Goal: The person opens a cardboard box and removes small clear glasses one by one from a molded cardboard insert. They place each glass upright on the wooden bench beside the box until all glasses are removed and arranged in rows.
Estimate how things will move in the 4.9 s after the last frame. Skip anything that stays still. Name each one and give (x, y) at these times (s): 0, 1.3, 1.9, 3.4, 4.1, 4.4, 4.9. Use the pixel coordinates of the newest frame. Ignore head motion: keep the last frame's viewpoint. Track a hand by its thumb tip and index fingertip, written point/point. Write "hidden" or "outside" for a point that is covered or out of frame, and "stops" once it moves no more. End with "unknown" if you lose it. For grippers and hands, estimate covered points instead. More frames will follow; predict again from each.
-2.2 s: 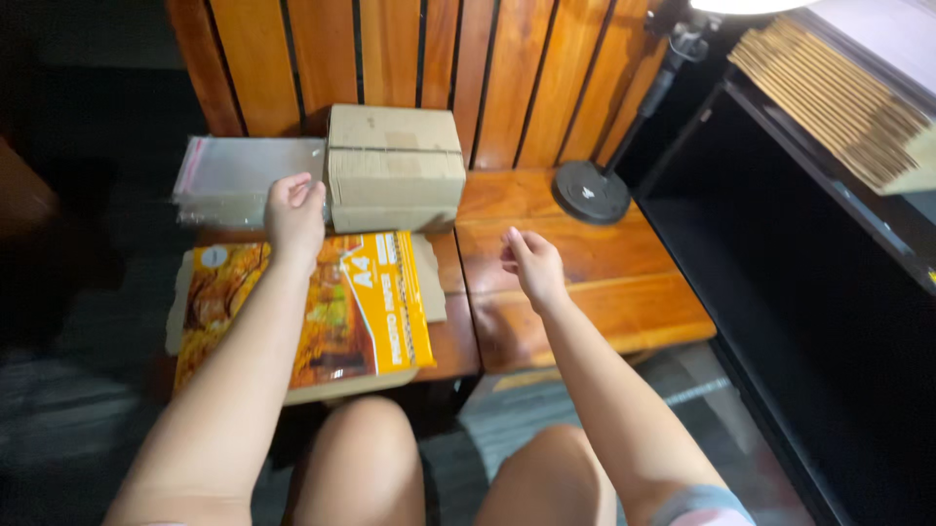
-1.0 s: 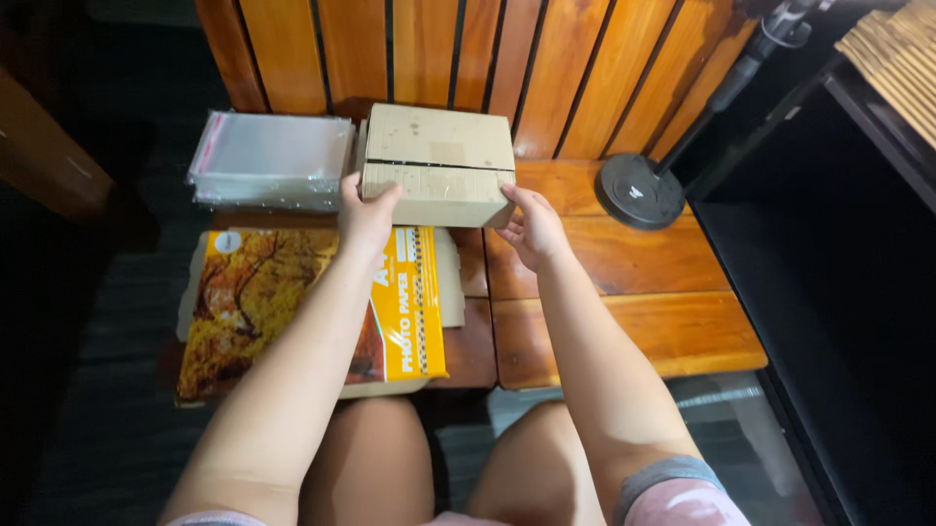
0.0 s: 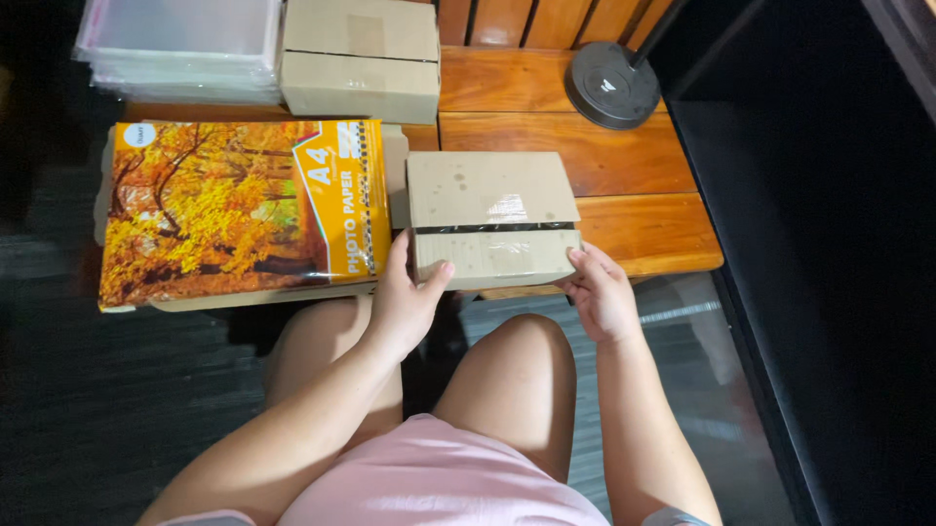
left hand: (457, 263)/(413, 233) (431, 292)/(400, 245) (443, 256)/(439, 236) (427, 282)/(408, 253) (412, 313)/(413, 302) (397, 370)/(406, 377) (399, 380)/(413, 383)
right hand: (573, 258)/(568, 246) (565, 256)/(560, 237) (550, 269)/(560, 243) (555, 259)/(566, 245) (599, 259)/(580, 255) (571, 338)/(580, 333) (548, 352)/(553, 340)

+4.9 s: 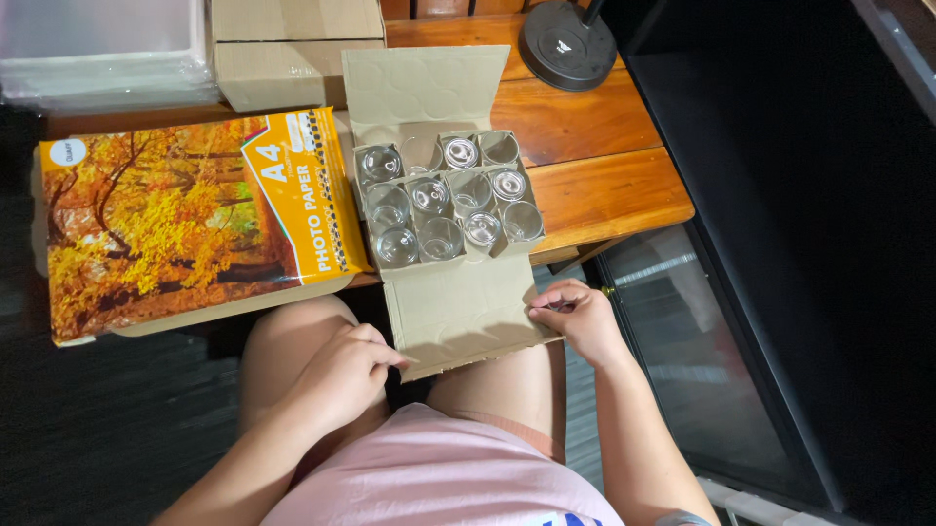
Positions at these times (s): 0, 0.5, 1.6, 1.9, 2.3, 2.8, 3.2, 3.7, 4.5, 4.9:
small clear glass: (521, 222) (521, 222) (520, 222) (521, 218) (533, 199) (612, 146) (629, 112) (634, 79) stops
left hand: (386, 373)/(401, 373) (488, 245)/(493, 234) (509, 247)/(498, 223) (512, 249)/(498, 225) (534, 237)/(528, 188) (607, 174)/(609, 135) (629, 134)/(617, 108) (636, 119)/(625, 88) (634, 111)/(616, 74) (532, 136)/(529, 104)
right hand: (533, 324)/(537, 312) (541, 254)/(553, 214) (533, 256)/(531, 209) (529, 257)/(530, 211) (541, 231)/(550, 183) (591, 193)/(635, 132) (605, 143)/(653, 100) (615, 98)/(657, 71) (630, 103)/(681, 80) (581, 145)/(592, 127)

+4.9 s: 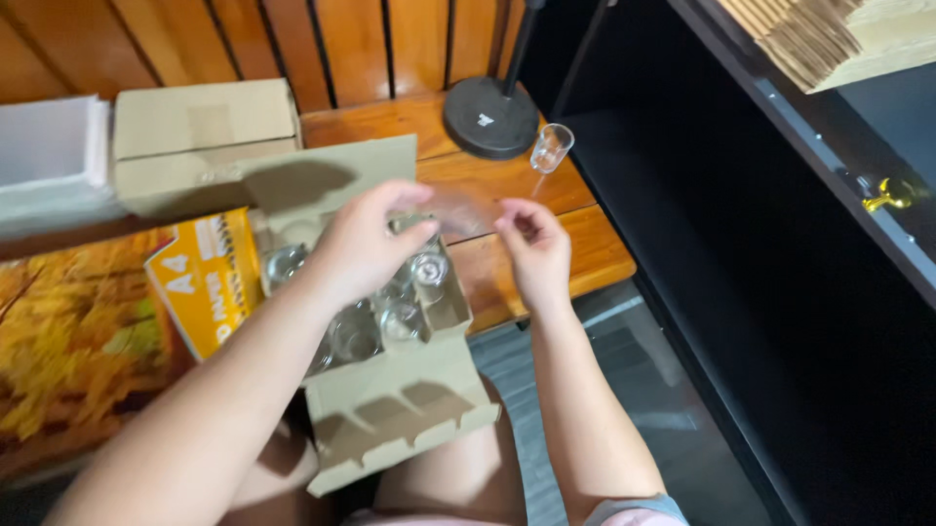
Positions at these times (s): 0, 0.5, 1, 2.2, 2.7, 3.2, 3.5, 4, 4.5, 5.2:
small clear glass: (401, 317) (398, 332) (402, 327) (400, 324) (406, 319) (432, 303) (444, 302) (480, 267) (514, 192) (516, 158)
left hand: (431, 236)/(428, 202) (394, 354)/(388, 327) (397, 347)/(386, 320) (393, 342)/(385, 318) (377, 331)/(390, 309) (405, 311)/(400, 294) (433, 307)/(448, 317) (494, 299)/(468, 258) (525, 212)/(519, 181) (525, 197)/(511, 159)
right hand: (497, 228)/(505, 210) (404, 371)/(409, 314) (403, 363)/(409, 312) (402, 364)/(409, 312) (397, 359)/(409, 306) (419, 340)/(451, 290) (434, 344)/(480, 293) (479, 305)/(516, 269) (501, 218)/(533, 197) (496, 174)/(532, 161)

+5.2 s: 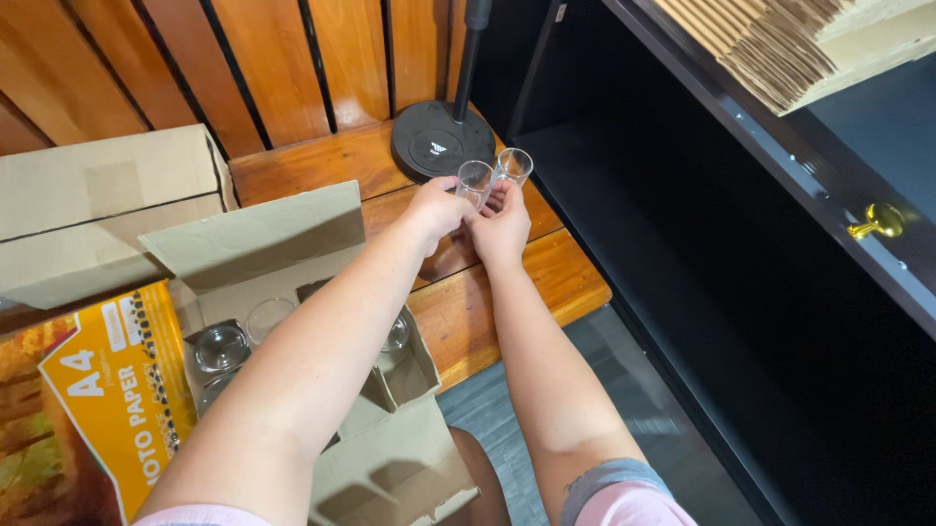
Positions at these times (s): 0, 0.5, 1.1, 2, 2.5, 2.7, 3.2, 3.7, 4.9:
small clear glass: (333, 355) (333, 355) (333, 355) (345, 348) stops
left hand: (487, 228)/(467, 186) (488, 229)/(471, 188) (369, 251)/(360, 211) (340, 377)/(325, 344) (342, 375)/(321, 339) (342, 374)/(321, 340) (344, 376)/(322, 341) stops
right hand: (452, 206)/(490, 187) (458, 203)/(494, 185) (470, 236)/(491, 224) (355, 385)/(359, 338) (356, 380)/(359, 328) (358, 380)/(360, 325) (364, 376)/(362, 327) stops

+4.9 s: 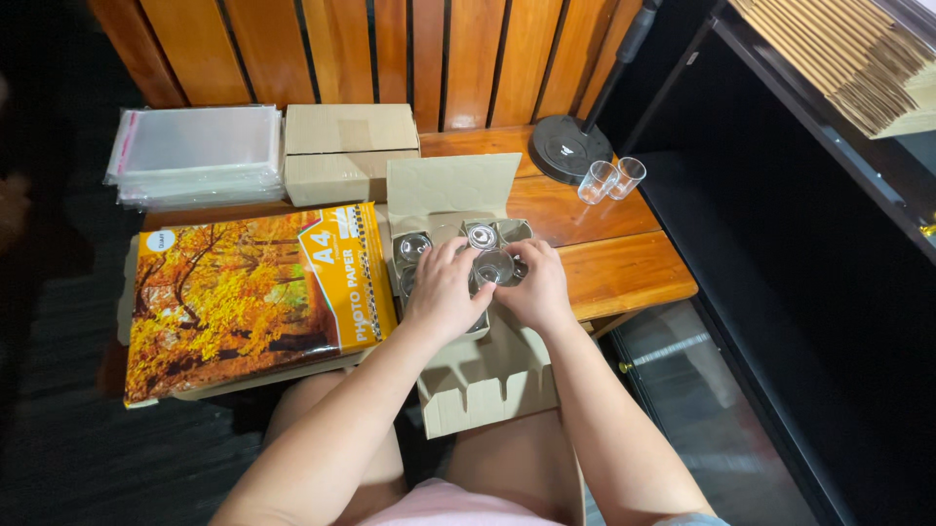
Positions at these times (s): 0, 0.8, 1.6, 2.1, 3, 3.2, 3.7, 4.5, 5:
small clear glass: (493, 270) (537, 236) (572, 192) (571, 184) stops
left hand: (492, 295)/(479, 259) (535, 264)/(534, 220) (571, 208)/(569, 185) (584, 201)/(574, 182) (577, 198)/(561, 178) (573, 197)/(557, 163) (488, 288)/(485, 259) (457, 332)/(456, 307) (458, 331)/(454, 303)
right hand: (495, 297)/(506, 263) (527, 267)/(555, 230) (557, 202)/(589, 180) (557, 192)/(587, 176) (566, 192)/(594, 190) (574, 209)/(591, 205) (494, 289)/(498, 267) (467, 329)/(467, 298) (466, 332)/(470, 296)

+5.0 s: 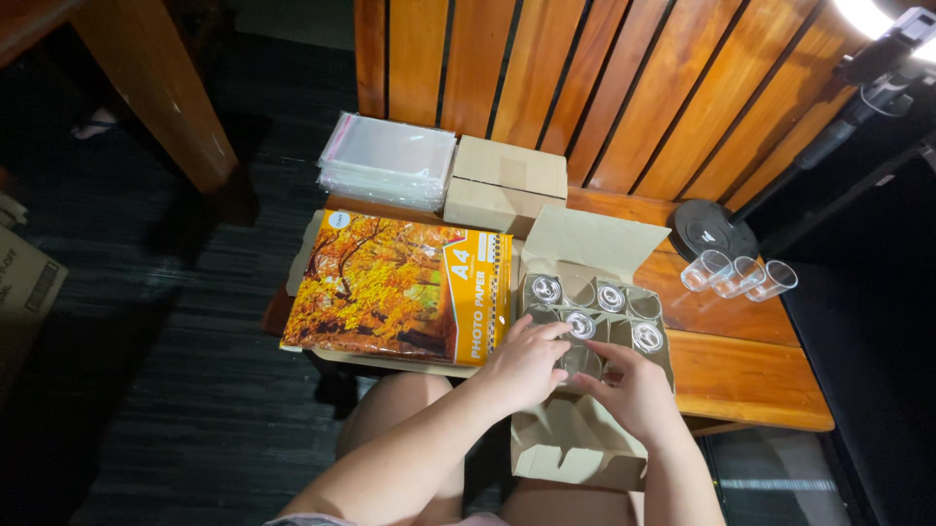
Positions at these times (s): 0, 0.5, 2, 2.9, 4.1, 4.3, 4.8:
small clear glass: (579, 364) (580, 363) (585, 356) (646, 337) (694, 272) (692, 271) (688, 265)
left hand: (567, 382)/(569, 353) (569, 379)/(569, 349) (567, 374)/(573, 346) (623, 358)/(638, 320) (691, 297)/(688, 267) (693, 291)/(681, 270) (689, 286)/(678, 262)
right hand: (576, 386)/(587, 352) (582, 395)/(596, 351) (575, 386)/(599, 354) (631, 362)/(663, 331) (678, 292)/(715, 268) (668, 286)/(704, 266) (677, 281)/(699, 277)

